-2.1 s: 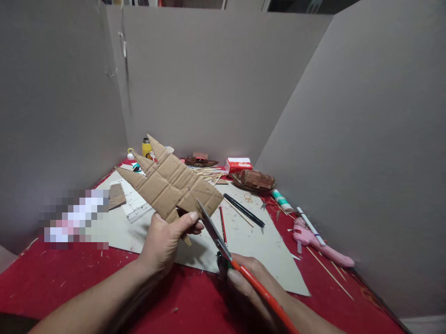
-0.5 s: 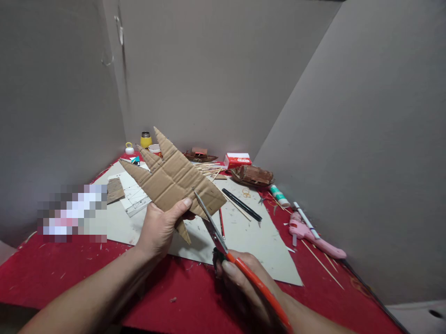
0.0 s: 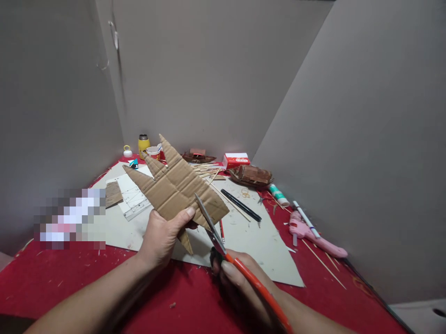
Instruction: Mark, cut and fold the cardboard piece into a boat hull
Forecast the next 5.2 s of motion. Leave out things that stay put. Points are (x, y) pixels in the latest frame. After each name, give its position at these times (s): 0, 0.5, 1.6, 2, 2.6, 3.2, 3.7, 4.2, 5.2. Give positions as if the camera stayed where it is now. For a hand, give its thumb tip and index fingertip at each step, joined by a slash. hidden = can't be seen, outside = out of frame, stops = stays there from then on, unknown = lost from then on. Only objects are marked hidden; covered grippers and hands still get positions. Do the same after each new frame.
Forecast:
brown cardboard piece with pointed ends: (176, 188) (176, 189) (181, 189) (181, 187) (185, 190) (183, 192) (188, 194) (167, 179) (216, 199)
large scissors with orange and green handles: (223, 251) (224, 252) (225, 250) (224, 247) (224, 250) (222, 250) (225, 250) (222, 253) (277, 213)
left hand: (195, 207)/(191, 204) (195, 207)/(191, 205) (195, 207)/(194, 208) (193, 204)/(189, 199) (197, 207)/(192, 206) (196, 208)/(194, 205) (197, 213)/(195, 213) (172, 190)/(171, 186) (209, 223)/(214, 215)
right hand: (222, 262)/(222, 282) (223, 264)/(230, 283) (224, 261)/(225, 281) (222, 259)/(219, 280) (225, 260)/(220, 284) (224, 262)/(219, 281) (221, 257)/(220, 279) (222, 269)/(224, 284) (243, 230)/(239, 222)

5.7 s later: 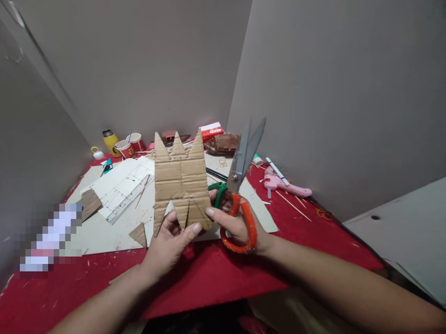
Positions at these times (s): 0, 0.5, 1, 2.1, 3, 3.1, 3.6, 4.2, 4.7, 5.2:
brown cardboard piece with pointed ends: (181, 181) (122, 164) (108, 169) (109, 172) (123, 177) (122, 176) (123, 177) (125, 178) (124, 178) (128, 180)
large scissors with orange and green handles: (234, 186) (215, 194) (198, 225) stops
left hand: (205, 224)/(197, 211) (156, 197)/(152, 191) (148, 198)/(142, 188) (149, 198)/(144, 190) (159, 201)/(150, 192) (159, 201)/(150, 193) (159, 201)/(150, 195) (160, 201)/(150, 193) (157, 199)/(149, 191) (152, 196)/(149, 191)
right hand: (204, 209)/(206, 201) (207, 208)/(203, 214) (196, 244)/(203, 246) (202, 245)/(210, 251) (195, 244)/(205, 251) (194, 244)/(205, 251) (197, 242)/(209, 250) (196, 240)/(213, 248) (195, 241)/(214, 248) (194, 243)/(207, 247)

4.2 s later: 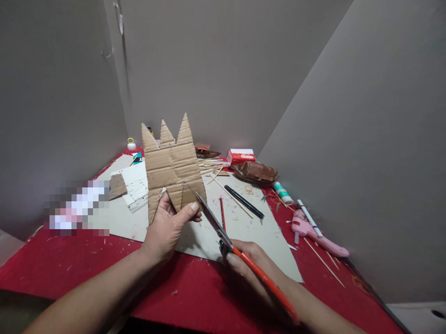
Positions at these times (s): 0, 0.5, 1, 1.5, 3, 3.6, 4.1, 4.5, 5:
brown cardboard piece with pointed ends: (173, 172) (173, 171) (175, 174) (177, 173) (205, 161) (184, 175) stops
large scissors with orange and green handles: (229, 243) (227, 243) (225, 243) (227, 243) (241, 230) (230, 241) stops
left hand: (202, 203)/(189, 193) (199, 200)/(188, 190) (196, 196)/(188, 191) (196, 196)/(189, 188) (203, 233)/(210, 202) (191, 196)/(191, 188) stops
right hand: (223, 254)/(234, 269) (223, 254)/(236, 270) (221, 257)/(227, 266) (224, 255)/(233, 271) (239, 238)/(246, 260) (228, 251)/(241, 268) (226, 250)/(240, 268) (227, 253)/(243, 269) (225, 254)/(240, 271)

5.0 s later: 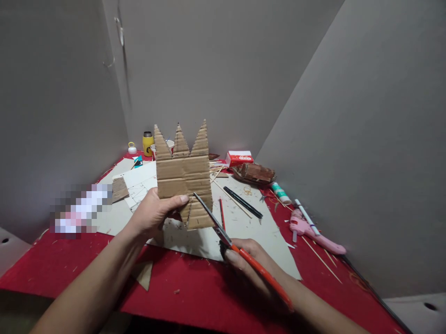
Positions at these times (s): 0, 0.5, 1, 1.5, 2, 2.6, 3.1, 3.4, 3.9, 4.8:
brown cardboard piece with pointed ends: (183, 179) (188, 182) (188, 182) (191, 184) (192, 186) (168, 170) (188, 186) (194, 193) (194, 195) (161, 176)
large scissors with orange and green handles: (227, 240) (229, 241) (228, 239) (228, 240) (228, 242) (228, 238) (268, 218) (280, 218) (273, 219) (225, 243)
left hand: (192, 198)/(188, 192) (196, 202)/(193, 195) (195, 201)/(192, 194) (198, 204)/(193, 198) (197, 204)/(194, 194) (182, 186)/(176, 174) (205, 203)/(197, 190) (212, 211)/(210, 205) (205, 205)/(197, 194) (181, 187)/(170, 173)
right hand: (224, 252)/(239, 269) (228, 250)/(240, 269) (229, 251)/(241, 269) (229, 250)/(240, 269) (227, 250)/(238, 271) (231, 248)/(239, 266) (231, 238)/(229, 224) (234, 227)/(236, 220) (236, 227)/(237, 223) (223, 256)/(236, 269)

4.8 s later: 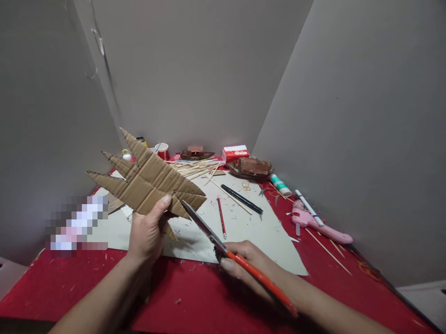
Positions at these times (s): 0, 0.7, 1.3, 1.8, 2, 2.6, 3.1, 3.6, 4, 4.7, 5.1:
brown cardboard piece with pointed ends: (149, 185) (158, 188) (165, 195) (166, 197) (167, 196) (162, 191) (150, 181) (158, 182) stops
large scissors with orange and green handles: (222, 248) (222, 249) (223, 249) (221, 251) (220, 252) (219, 249) (231, 248) (225, 246) (227, 248) (225, 243) (227, 247)
left hand: (170, 194)/(159, 180) (176, 198)/(164, 185) (184, 204)/(170, 190) (183, 204)/(173, 192) (182, 205)/(172, 193) (172, 200)/(169, 194) (165, 194)/(161, 189) (170, 199)/(165, 188) (171, 199)/(166, 187) (171, 200)/(163, 197) (170, 200)/(164, 198)
right hand: (219, 262)/(236, 274) (218, 262)/(233, 275) (219, 259)/(232, 274) (214, 261)/(228, 275) (214, 263)/(227, 277) (213, 266)/(225, 271) (229, 266)/(244, 271) (221, 266)/(240, 271) (223, 268)/(242, 274) (221, 260)/(245, 270) (221, 263)/(242, 275)

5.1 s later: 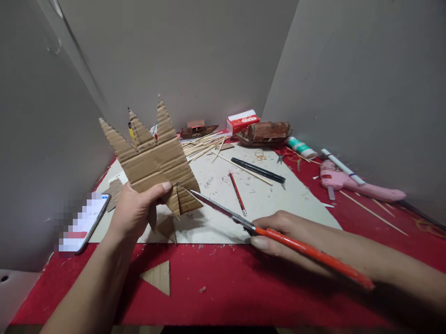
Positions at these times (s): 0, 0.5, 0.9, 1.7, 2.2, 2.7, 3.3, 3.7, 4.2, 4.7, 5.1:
brown cardboard piece with pointed ends: (156, 166) (156, 168) (159, 175) (165, 176) (166, 175) (166, 178) (166, 177) (163, 176) (143, 168) (146, 171) (145, 175)
large scissors with orange and green handles: (249, 226) (249, 228) (250, 229) (245, 229) (246, 232) (246, 234) (247, 233) (243, 230) (244, 235) (239, 230) (234, 231)
left hand: (172, 184)/(165, 182) (170, 183)/(165, 166) (173, 186)/(170, 170) (179, 189)/(175, 168) (178, 190)/(176, 173) (176, 194)/(177, 171) (177, 193)/(176, 171) (173, 188)/(172, 172) (165, 178)/(155, 165) (172, 179)/(158, 166) (169, 180)/(159, 169)
right hand: (247, 247)/(273, 256) (250, 248)/(277, 256) (257, 242)/(272, 263) (246, 241)/(276, 261) (245, 248)/(279, 261) (250, 251)/(271, 260) (247, 253)/(272, 258) (246, 249)/(262, 253) (246, 254)/(265, 260) (239, 248)/(265, 260) (234, 246)/(257, 264)

